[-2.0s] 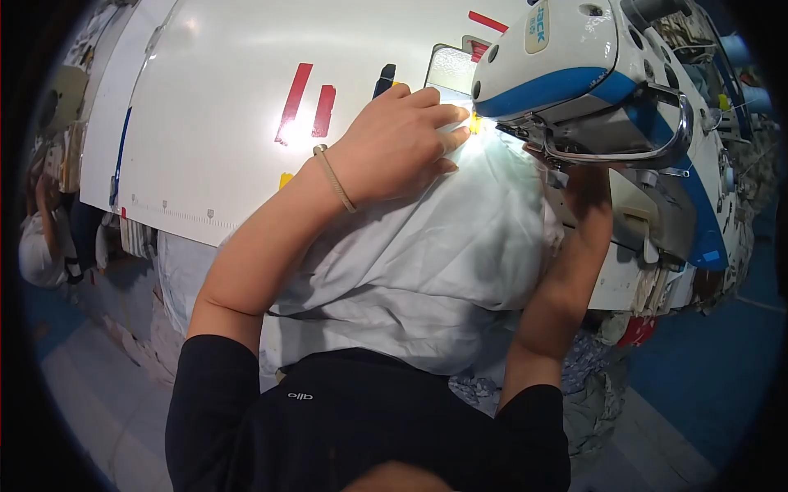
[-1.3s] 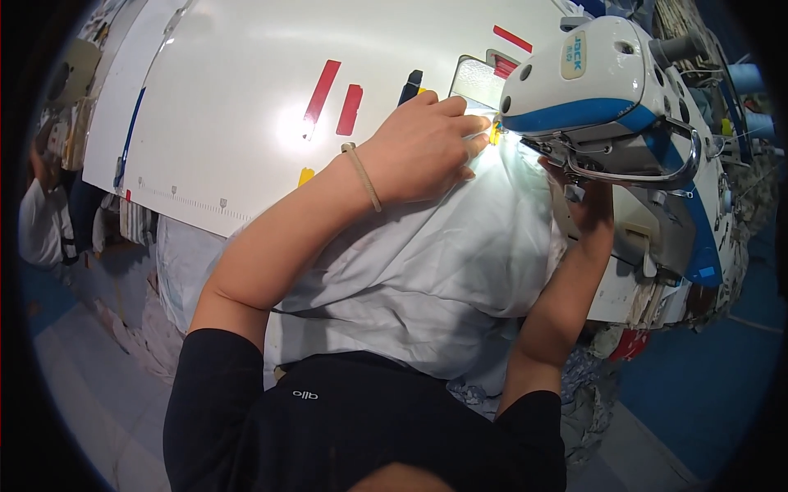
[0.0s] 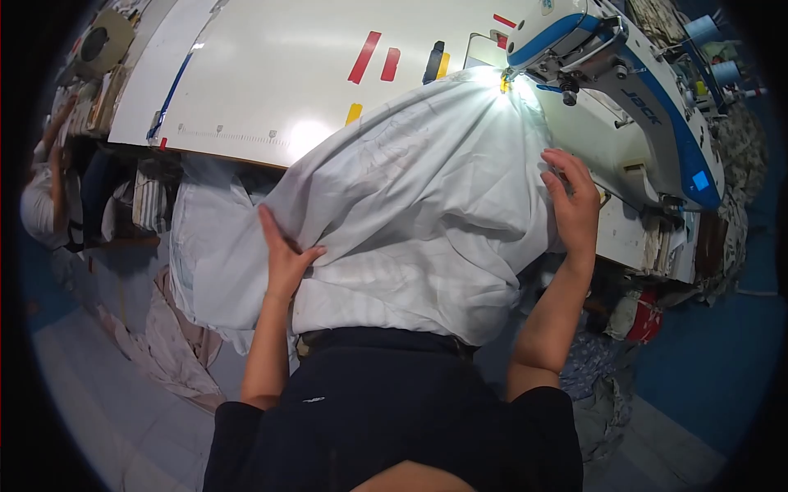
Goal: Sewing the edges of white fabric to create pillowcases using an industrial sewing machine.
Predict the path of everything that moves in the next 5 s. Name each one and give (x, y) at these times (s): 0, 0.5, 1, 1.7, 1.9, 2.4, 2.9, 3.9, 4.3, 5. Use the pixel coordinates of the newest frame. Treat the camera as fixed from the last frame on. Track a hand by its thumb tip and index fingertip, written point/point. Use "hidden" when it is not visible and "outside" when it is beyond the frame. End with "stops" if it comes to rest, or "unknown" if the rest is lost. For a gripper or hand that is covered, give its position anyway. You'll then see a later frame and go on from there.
white pillowcase fabric: (406, 215) (413, 183) (406, 92) (377, 121) (372, 153) (382, 186) (417, 184) (415, 75) (419, 56) (416, 41)
left hand: (317, 248)/(262, 207) (212, 145)/(216, 131) outside (425, 162)/(446, 125) (368, 177)/(378, 129) (395, 279)/(430, 253) (421, 278)/(433, 272) (465, 194)/(489, 160) (470, 170)/(493, 138) (462, 179)/(489, 144)
right hand: (546, 177)/(546, 157) (522, 212)/(530, 178) (409, 237)/(417, 191) (455, 238)/(461, 214) (430, 242)/(429, 221) (440, 269)/(439, 264) (462, 267)/(469, 254) (471, 292)/(467, 286) (480, 272)/(474, 264) (492, 250)/(487, 241)

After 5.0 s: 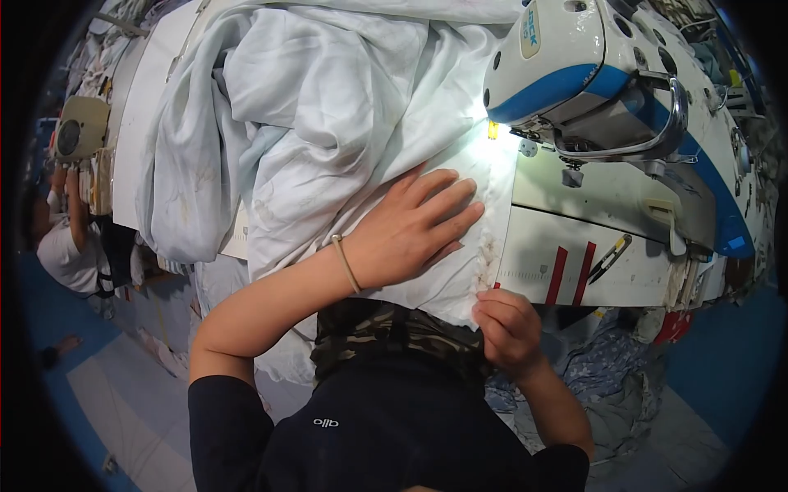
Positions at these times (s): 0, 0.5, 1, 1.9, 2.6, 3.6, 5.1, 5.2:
white pillowcase fabric: (339, 141) (324, 137) (335, 146) (317, 95) (326, 70) (332, 78) (313, 50) (313, 50)
left hand: (450, 248)/(479, 208) (456, 202)/(482, 168) (445, 254)/(478, 214) (456, 174)/(482, 143) (449, 180)/(484, 170) (439, 172)/(479, 157) (401, 82)/(427, 56) (365, 36)/outside
right hand: (486, 318)/(477, 315) (497, 288)/(489, 284) (498, 282)/(490, 275) (506, 210)/(500, 207) (509, 187)/(504, 181) (533, 187)/(513, 165) (526, 191)/(514, 166) (520, 205)/(506, 181)

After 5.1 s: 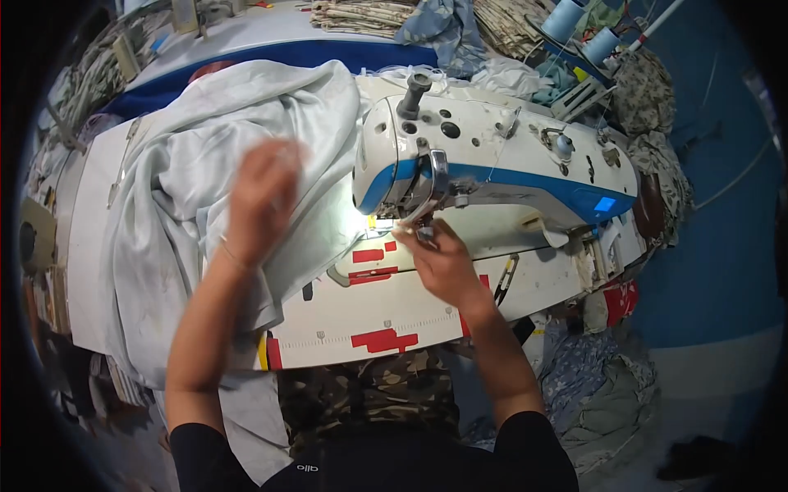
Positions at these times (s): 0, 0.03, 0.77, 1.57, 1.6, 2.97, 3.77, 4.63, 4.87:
white pillowcase fabric: (234, 184) (234, 184) (249, 334) (290, 314) (290, 314) (271, 315) (279, 304) stops
black and yellow thread snips: (506, 279) (506, 279) (506, 279) (506, 279) (506, 279) (516, 252) hidden (520, 250) (520, 250)
thin pale fabric ribbon: hidden hidden hidden hidden hidden hidden hidden (361, 155) (373, 318)
left hand: (296, 197)/(310, 173) (264, 164)/(270, 132) (161, 324)/(150, 300) (267, 181)/(267, 161) (296, 204)/(297, 180) (345, 253)/(360, 238) (376, 277)/(384, 261) (381, 272)/(389, 248) (385, 301)/(398, 299)
right hand: (413, 252)/(395, 236) (411, 264)/(391, 249) (366, 379)/(350, 346) (384, 409)/(380, 408) (384, 411)/(381, 410) (513, 262)/(517, 245) (398, 96)/(398, 91) (422, 276)/(425, 269) (385, 335)/(384, 331)

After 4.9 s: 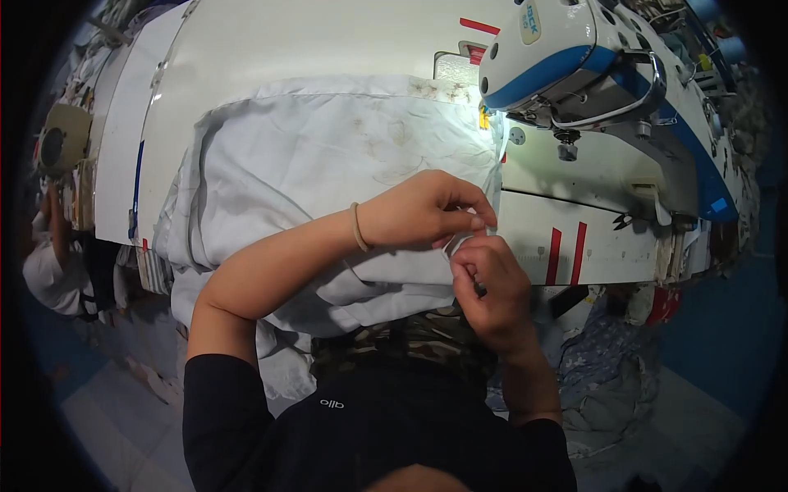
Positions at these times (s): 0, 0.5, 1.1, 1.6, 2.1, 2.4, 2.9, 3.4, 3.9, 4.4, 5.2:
white pillowcase fabric: (339, 197) (339, 197) (340, 207) (337, 203) (341, 206) (345, 202) (340, 201) (340, 200) (342, 203) (343, 224) (352, 295)
thin pale fabric ribbon: (458, 242) (472, 163) (502, 133) (496, 127) (526, 133) (528, 133) (501, 130) (509, 127) stops
left hand: (480, 226)/(492, 227) (425, 144)/(433, 145) (461, 180)/(486, 142) (451, 178)/(478, 137) (453, 177)/(481, 137) (453, 178)/(482, 137) (459, 200)/(481, 141) (465, 193)/(484, 138) (465, 198)/(484, 142) (300, 239)/(288, 182) (356, 253)/(366, 233)
right hand: (464, 265)/(467, 260) (525, 184)/(518, 192) (535, 161)/(543, 163) (549, 138)/(564, 134) (559, 134)/(579, 136) (563, 134)/(579, 138) (583, 150)/(594, 142) (547, 137)/(550, 127) (542, 150)/(555, 139) (483, 299)/(490, 280) (432, 364)/(423, 355)

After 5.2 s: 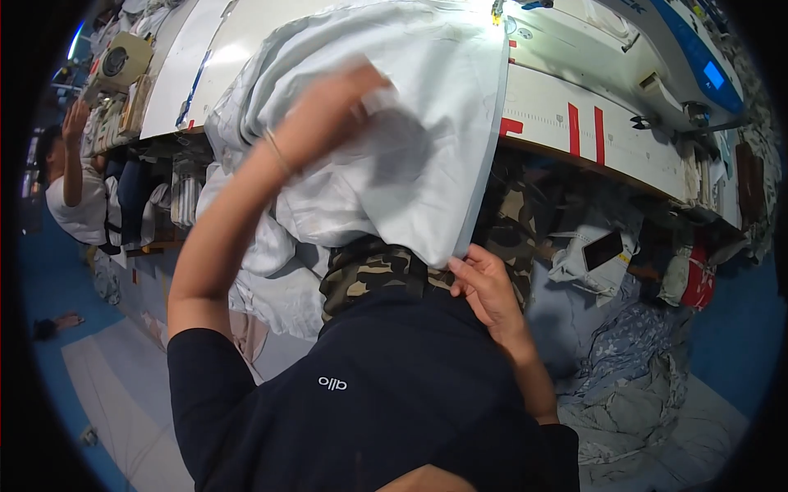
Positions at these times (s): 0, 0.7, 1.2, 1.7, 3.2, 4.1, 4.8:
white pillowcase fabric: (369, 141) (366, 147) (382, 107) (396, 59) (331, 98) (377, 111) (357, 144)
left hand: (378, 117)/(388, 98) (450, 274)/(450, 268) (310, 102)/(306, 93) (347, 48)/(342, 40) (258, 126)/(249, 116) (284, 23)/(276, 3) (435, 278)/(436, 261)
right hand: (452, 260)/(443, 252) (483, 252)/(477, 235) (475, 242)/(468, 238) (488, 201)/(481, 191) (396, 205)/(400, 176) (508, 187)/(510, 172) (478, 218)/(490, 200)

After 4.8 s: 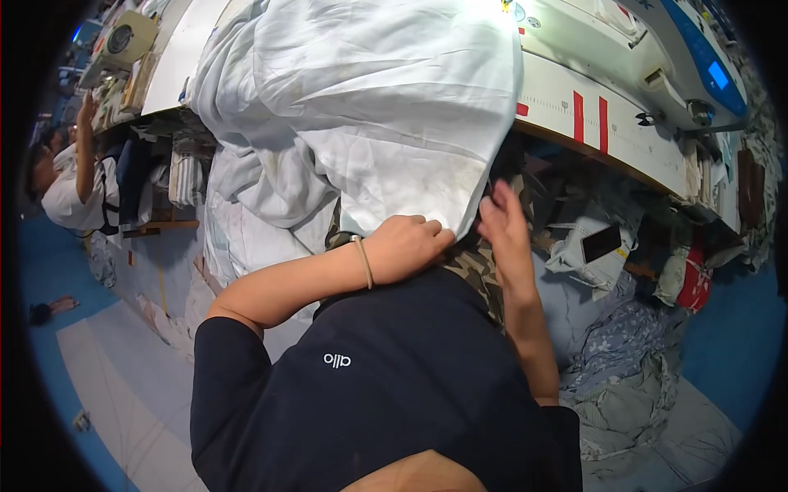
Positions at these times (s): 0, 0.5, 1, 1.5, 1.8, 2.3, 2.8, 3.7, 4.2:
white pillowcase fabric: (369, 117) (369, 123) (376, 112) (371, 98) (378, 66) (403, 48) (395, 41) (349, 40) (326, 54)
left hand: (437, 258)/(439, 241) (457, 236)/(465, 215) (456, 248)/(456, 241) (468, 245)/(480, 235) (342, 77)/(340, 64) (381, 21)/(375, 17) outside (323, 81)/(306, 62) outside
right hand: (484, 199)/(496, 185) (482, 211)/(474, 195) (479, 236)/(470, 231) (490, 205)/(481, 192) (496, 216)/(481, 209) (498, 179)/(485, 167) (506, 108)/(494, 93) (463, 189)/(466, 168) (290, 179)/(279, 183)

